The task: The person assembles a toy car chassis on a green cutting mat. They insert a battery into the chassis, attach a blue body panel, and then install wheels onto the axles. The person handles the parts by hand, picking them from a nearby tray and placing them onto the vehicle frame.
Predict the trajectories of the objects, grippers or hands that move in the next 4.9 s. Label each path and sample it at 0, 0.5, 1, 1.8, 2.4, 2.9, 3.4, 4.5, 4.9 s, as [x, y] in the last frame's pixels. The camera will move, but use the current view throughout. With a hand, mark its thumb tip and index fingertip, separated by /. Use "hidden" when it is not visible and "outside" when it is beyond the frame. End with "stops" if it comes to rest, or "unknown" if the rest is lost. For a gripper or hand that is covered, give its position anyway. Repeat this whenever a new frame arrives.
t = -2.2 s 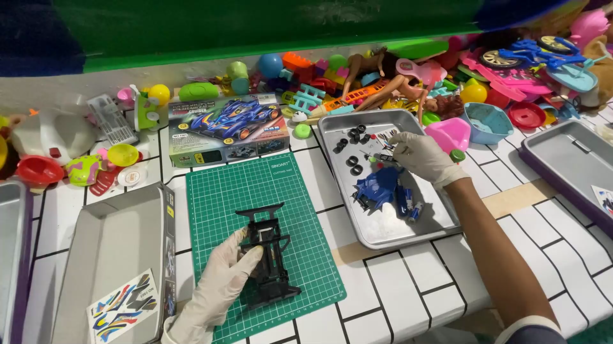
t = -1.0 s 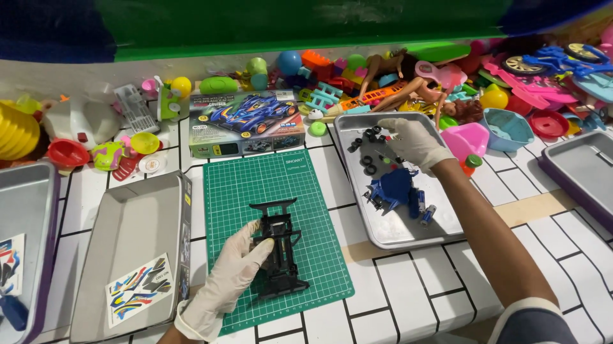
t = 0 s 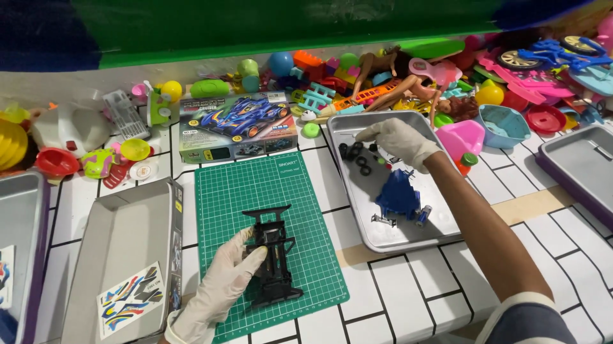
black toy car chassis: [272, 256] [274, 254] [274, 255] [275, 256] [275, 256] [286, 251] [281, 251] stops
left hand: [266, 247]/[264, 224] [270, 247]/[273, 227] [270, 247]/[272, 227] [270, 247]/[274, 230] [271, 246]/[273, 226] [282, 240]/[289, 223] [277, 242]/[285, 226] [280, 247]/[284, 226] [280, 246]/[283, 225]
right hand: [396, 128]/[373, 128] [426, 148]/[409, 143] [416, 172]/[407, 162] [429, 157]/[420, 142] [418, 128]/[421, 135] [320, 204]/[316, 201] [309, 221]/[304, 215] [290, 238]/[283, 234] [288, 241]/[281, 235]

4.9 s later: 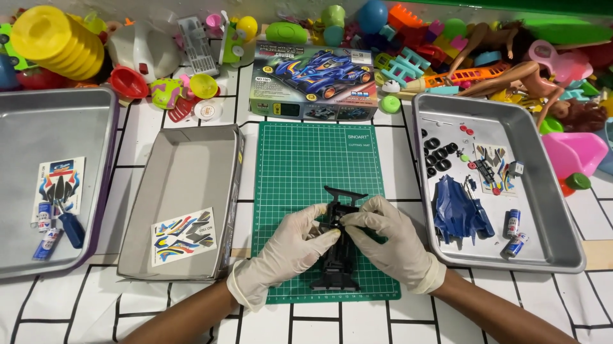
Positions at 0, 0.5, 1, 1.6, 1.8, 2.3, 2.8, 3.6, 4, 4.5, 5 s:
right hand: [347, 226]/[343, 218] [347, 233]/[345, 215] [356, 228]/[356, 214] [356, 234]/[362, 215] [358, 238]/[360, 228] [352, 233]/[348, 231] [351, 237]/[363, 227] [349, 236]/[352, 216] [348, 228]/[344, 212] [347, 230]/[349, 213] [350, 230]/[341, 213]

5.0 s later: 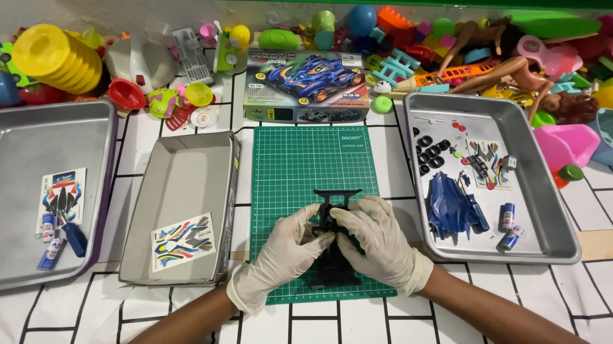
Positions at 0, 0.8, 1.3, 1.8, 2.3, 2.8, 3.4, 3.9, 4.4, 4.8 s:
black toy car chassis: [335, 239] [334, 238] [334, 240] [335, 240] [335, 239] [336, 237] [334, 235] [334, 242] [335, 249] [336, 253]
small silver and blue motor: [510, 162] [510, 162] [510, 162] [510, 162] [510, 162] [510, 162] [509, 149] [508, 140] [445, 113] [432, 136]
left hand: [335, 236]/[338, 208] [334, 233]/[338, 207] [334, 235]/[338, 209] [336, 237]/[339, 210] [334, 234]/[334, 212] [336, 233]/[335, 208] [330, 228]/[327, 201] [323, 227]/[314, 207] [326, 233]/[316, 213] [328, 230]/[308, 223]
right hand: [345, 229]/[334, 212] [347, 227]/[342, 212] [343, 222]/[339, 204] [344, 224]/[337, 204] [351, 227]/[344, 207] [369, 223]/[371, 192] [521, 158]/[521, 156] [510, 157]/[499, 142] [430, 120]/[438, 123] [403, 139]/[400, 138]

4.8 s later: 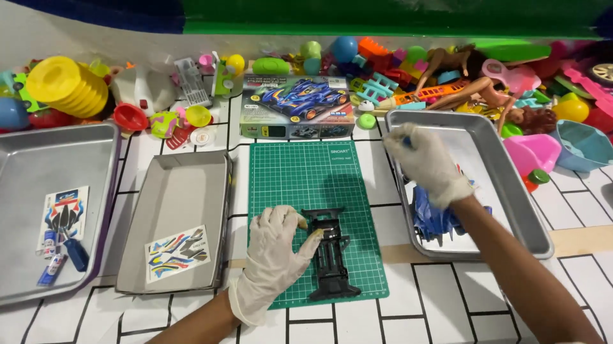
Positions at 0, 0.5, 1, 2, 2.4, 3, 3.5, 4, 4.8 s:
small silver and blue motor: [407, 142] [339, 235] [344, 220] [333, 215] [328, 222] [331, 229] [329, 230] [329, 233] [329, 240]
left hand: [320, 232]/[301, 227] [319, 237]/[321, 225] [310, 224]/[321, 227] [320, 235]/[320, 222] [325, 244]/[322, 230] [330, 247]/[322, 230] [329, 250]/[321, 225] [325, 250]/[319, 227] [321, 257]/[320, 242]
right hand: [384, 147]/[382, 147] [327, 240]/[315, 231] [338, 232]/[342, 213] [340, 221]/[338, 201] [335, 225]/[332, 208] [336, 229]/[331, 213] [336, 233]/[329, 216] [335, 237]/[335, 217] [335, 242]/[335, 224]

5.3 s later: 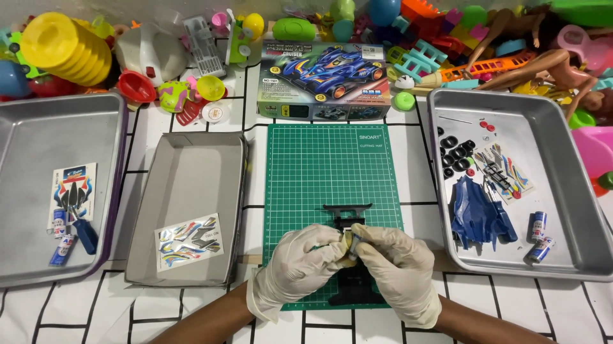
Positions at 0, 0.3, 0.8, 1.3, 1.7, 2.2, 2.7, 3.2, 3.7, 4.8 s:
black toy car chassis: [352, 259] [352, 259] [352, 259] [352, 259] [351, 260] [350, 257] [353, 261] [342, 244] [336, 244] [333, 246]
small silver and blue motor: [353, 246] [353, 228] [352, 234] [352, 232] [349, 233] [348, 233] [354, 234] [345, 219] [337, 222] [336, 225]
left hand: [348, 251]/[343, 246] [340, 236]/[339, 215] [344, 245]/[339, 233] [352, 249]/[343, 209] [355, 274]/[337, 210] [355, 267]/[340, 201] [350, 244]/[320, 229] [332, 223]/[315, 194] [339, 229]/[334, 206] [337, 230]/[332, 218]
right hand: [358, 249]/[362, 228] [358, 238]/[365, 219] [356, 242]/[358, 219] [360, 237]/[357, 230] [352, 241]/[349, 235] [352, 243]/[346, 238] [369, 236]/[364, 208] [364, 247]/[363, 216] [358, 253]/[355, 224] [479, 156]/[472, 158]

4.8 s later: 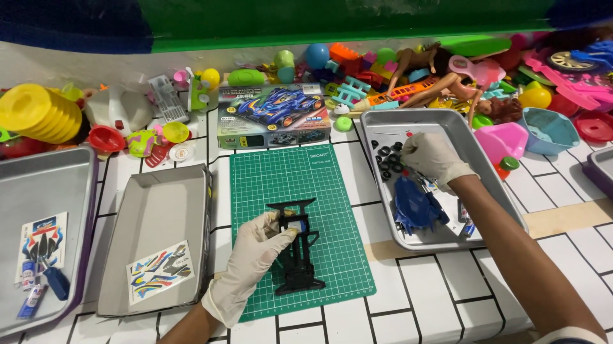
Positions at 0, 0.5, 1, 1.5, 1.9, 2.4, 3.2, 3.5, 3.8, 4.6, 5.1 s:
black toy car chassis: [296, 246] [298, 247] [298, 240] [301, 244] [301, 244] [298, 235] stops
left hand: [297, 230]/[292, 222] [294, 230]/[288, 214] [295, 231]/[293, 212] [296, 233]/[295, 215] [297, 233]/[295, 214] [292, 229]/[277, 189] [292, 231]/[280, 192] [291, 232]/[277, 196] [289, 227]/[280, 194] [288, 226]/[282, 201] [293, 230]/[271, 208]
right hand: [409, 157]/[405, 160] [417, 157]/[412, 154] [423, 169]/[408, 163] [445, 168]/[430, 141] [443, 166]/[432, 160] [439, 171]/[428, 167] [437, 178]/[429, 174] [425, 186]/[412, 181] [420, 171]/[415, 166] [322, 249]/[316, 243] [318, 254]/[311, 248]

